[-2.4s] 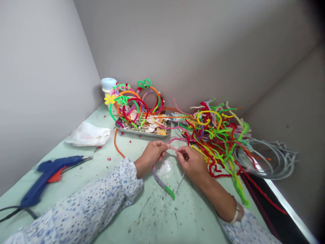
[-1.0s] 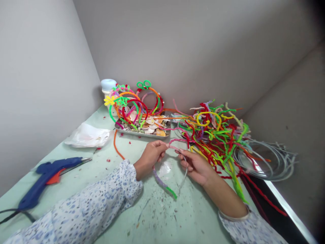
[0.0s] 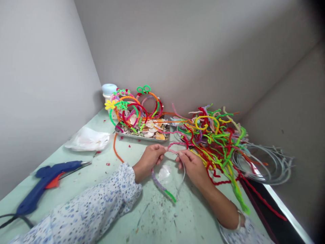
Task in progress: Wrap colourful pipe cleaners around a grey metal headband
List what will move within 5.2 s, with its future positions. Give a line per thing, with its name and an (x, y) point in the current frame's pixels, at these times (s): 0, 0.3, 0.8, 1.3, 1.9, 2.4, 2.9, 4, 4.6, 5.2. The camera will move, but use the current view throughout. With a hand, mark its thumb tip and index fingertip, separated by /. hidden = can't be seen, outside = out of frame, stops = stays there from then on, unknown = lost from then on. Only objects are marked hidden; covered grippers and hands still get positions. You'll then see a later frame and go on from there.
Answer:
partly wrapped grey metal headband: (158, 186) (158, 187) (158, 187) (160, 176) (156, 172) (154, 173) (156, 172) (163, 169) (160, 172) (157, 176)
right hand: (180, 153)/(176, 156) (179, 154)/(178, 156) (177, 154)/(180, 162) (182, 152)/(182, 157) (186, 150)/(184, 156) (183, 153)/(182, 157) (184, 151)/(180, 155) (187, 151)/(186, 153) (183, 153)/(183, 157) (180, 155)/(181, 155)

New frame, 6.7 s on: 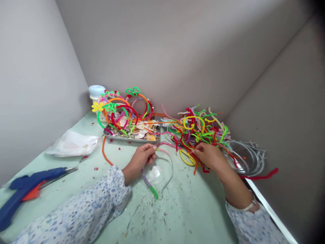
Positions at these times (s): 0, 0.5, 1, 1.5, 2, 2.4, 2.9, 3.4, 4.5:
lime green pipe cleaner: hidden (203, 139) (213, 137) (221, 132) (227, 127) (235, 98) (199, 134) (184, 130) hidden
left hand: (157, 147)/(156, 152) (156, 147)/(155, 150) (151, 142)/(157, 148) (151, 142)/(157, 148) (151, 142)/(157, 148) (152, 142)/(157, 148) (157, 147)/(156, 149) (156, 146)/(156, 150) (160, 152)/(159, 151)
right hand: (195, 150)/(196, 152) (207, 141)/(206, 145) (219, 133)/(217, 136) (232, 130)/(228, 132) (239, 134)/(233, 125) (234, 135)/(230, 121) (208, 143)/(204, 142) (199, 144)/(197, 143) (215, 116)/(212, 115)

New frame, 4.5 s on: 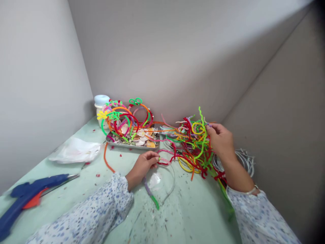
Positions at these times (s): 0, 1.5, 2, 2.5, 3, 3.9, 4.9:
lavender pipe cleaner: hidden (194, 130) hidden hidden hidden hidden (168, 121)
left hand: (161, 158)/(160, 158) (161, 157)/(160, 158) (162, 158)/(162, 161) (170, 132)/(172, 130) (181, 139)/(180, 139) (176, 133)/(181, 130) (157, 125)/(159, 120)
right hand: (209, 127)/(207, 125) (205, 129)/(202, 130) (192, 137)/(195, 136) (196, 137)/(196, 137) (196, 137)/(197, 137) (195, 142)/(197, 137) (202, 138)/(204, 136)

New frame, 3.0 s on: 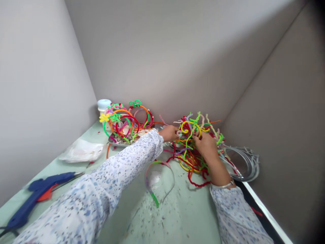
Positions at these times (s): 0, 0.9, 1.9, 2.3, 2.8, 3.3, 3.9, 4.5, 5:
lavender pipe cleaner: hidden hidden (163, 120) (187, 141) (196, 157) (202, 156) (202, 151) (202, 149) (202, 149)
left hand: (180, 138)/(178, 138) (174, 132)/(178, 129) (151, 125)/(153, 120) (165, 158)/(167, 155) (166, 161)/(168, 162) (166, 160)/(166, 167) (171, 168)/(168, 171) (171, 175)/(167, 176) (168, 164)/(170, 170)
right hand: (195, 136)/(196, 136) (194, 141)/(197, 136) (200, 136)/(202, 134) (173, 148)/(169, 149) (174, 157)/(172, 155) (174, 156)/(173, 162) (174, 156)/(175, 165) (173, 157)/(175, 166) (176, 156)/(176, 162)

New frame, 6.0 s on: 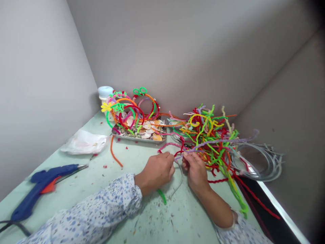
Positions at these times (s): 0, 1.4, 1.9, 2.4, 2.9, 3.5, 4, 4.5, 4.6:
lavender pipe cleaner: (216, 142) (212, 143) (212, 145) (207, 139) (207, 141) (196, 145) (202, 146) stops
left hand: (172, 165)/(173, 165) (177, 162)/(175, 166) (178, 160)/(176, 165) (178, 158)/(177, 164) (178, 160)/(176, 164) (176, 153)/(178, 164) (177, 162)/(176, 166) (174, 156)/(178, 164) (175, 158)/(177, 164)
right hand: (185, 152)/(186, 159) (186, 151)/(187, 158) (184, 152)/(183, 157) (184, 151)/(183, 157) (188, 150)/(185, 154) (188, 149)/(186, 155) (195, 147)/(194, 153) (197, 147)/(193, 150) (197, 147)/(194, 150)

